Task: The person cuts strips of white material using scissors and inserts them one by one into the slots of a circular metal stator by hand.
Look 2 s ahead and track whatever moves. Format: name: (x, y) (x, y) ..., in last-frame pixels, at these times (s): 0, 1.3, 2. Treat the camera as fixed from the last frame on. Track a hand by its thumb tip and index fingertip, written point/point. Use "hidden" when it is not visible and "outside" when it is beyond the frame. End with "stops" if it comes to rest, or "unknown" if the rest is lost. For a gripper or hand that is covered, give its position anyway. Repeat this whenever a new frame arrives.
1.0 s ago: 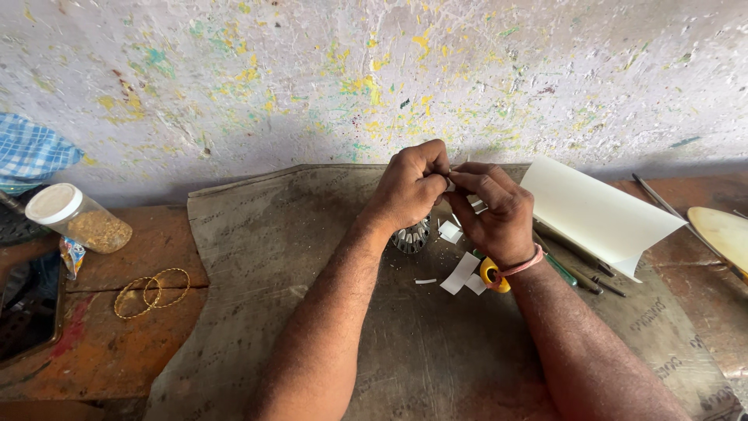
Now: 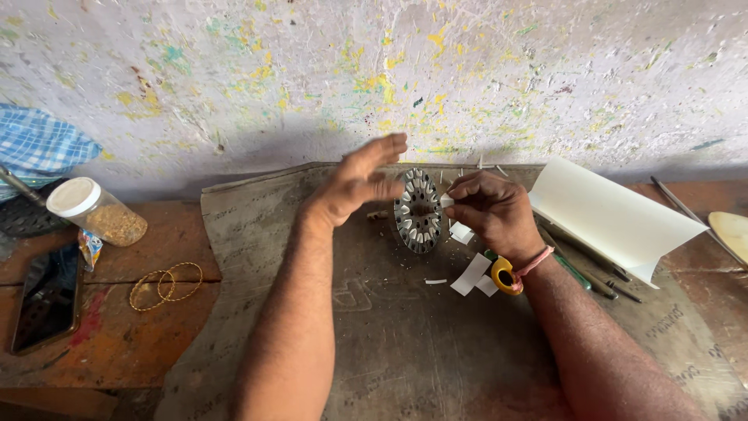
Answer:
circular metal stator: (417, 210) (435, 216) (430, 215)
small white insulation strip: (446, 201) (449, 228) (451, 224)
left hand: (394, 187)/(403, 140) (442, 273)/(447, 176) (443, 276)/(449, 176)

